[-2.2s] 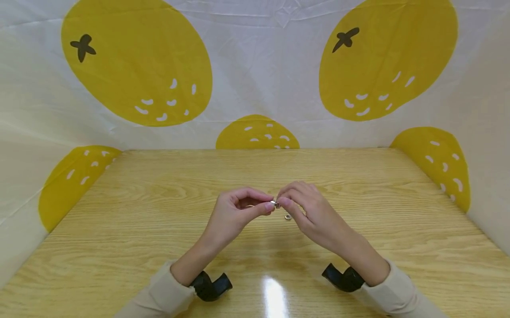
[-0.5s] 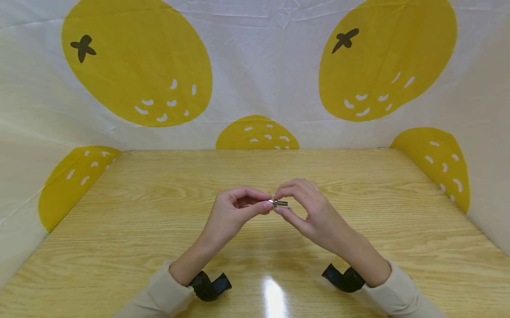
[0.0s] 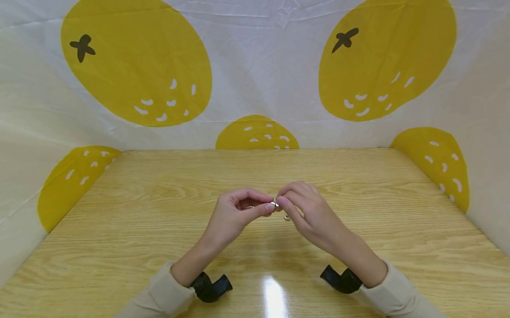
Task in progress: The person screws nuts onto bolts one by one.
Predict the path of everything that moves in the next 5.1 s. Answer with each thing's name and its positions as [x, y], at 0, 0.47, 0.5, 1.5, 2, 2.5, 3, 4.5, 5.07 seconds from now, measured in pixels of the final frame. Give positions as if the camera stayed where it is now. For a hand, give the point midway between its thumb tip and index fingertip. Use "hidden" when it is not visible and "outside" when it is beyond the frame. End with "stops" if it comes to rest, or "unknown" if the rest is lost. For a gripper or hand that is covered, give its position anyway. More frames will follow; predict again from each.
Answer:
short silver bolt: [275, 204] [278, 203] [278, 203] [280, 204] [280, 203] [279, 206] [280, 203] [257, 188] [238, 190]
silver hex nut: [277, 205] [274, 202] [274, 202] [275, 203] [275, 202] [278, 206] [274, 202] [253, 188] [236, 190]
left hand: [272, 205] [270, 204] [270, 204] [271, 204] [271, 203] [274, 207] [269, 203] [250, 189] [230, 189]
right hand: [279, 209] [272, 204] [272, 204] [274, 203] [274, 206] [280, 208] [274, 205] [291, 194] [298, 201]

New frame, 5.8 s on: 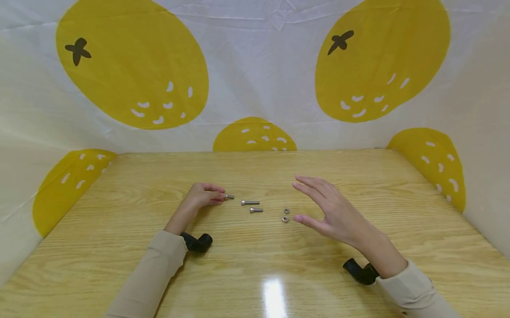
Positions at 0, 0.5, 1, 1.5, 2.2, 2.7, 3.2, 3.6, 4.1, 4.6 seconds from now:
long silver bolt: [250, 202] [250, 202] [250, 202] [250, 202] [250, 204] [248, 204] [251, 188] [256, 185] [264, 199] [265, 204]
left hand: [222, 195] [221, 195] [223, 188] [242, 199] [242, 206] [240, 206] [242, 191] [246, 189] [254, 203] [256, 208]
right hand: [294, 203] [293, 203] [293, 204] [292, 205] [291, 206] [292, 205] [293, 205] [289, 203] [286, 207] [286, 214]

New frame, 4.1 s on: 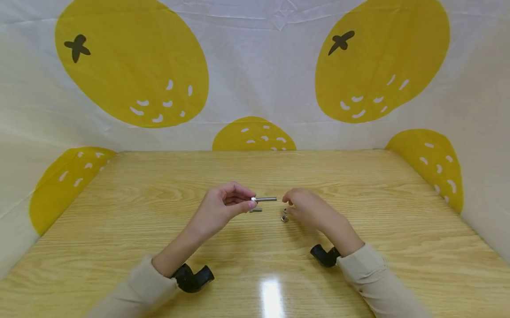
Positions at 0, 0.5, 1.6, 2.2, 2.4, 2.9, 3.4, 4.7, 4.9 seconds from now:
silver hex nut: [285, 211] [285, 210] [284, 208] [288, 193] [290, 192] [280, 198] stops
right hand: [286, 207] [285, 213] [287, 212] [288, 198] [291, 197] [283, 203] [278, 205] stops

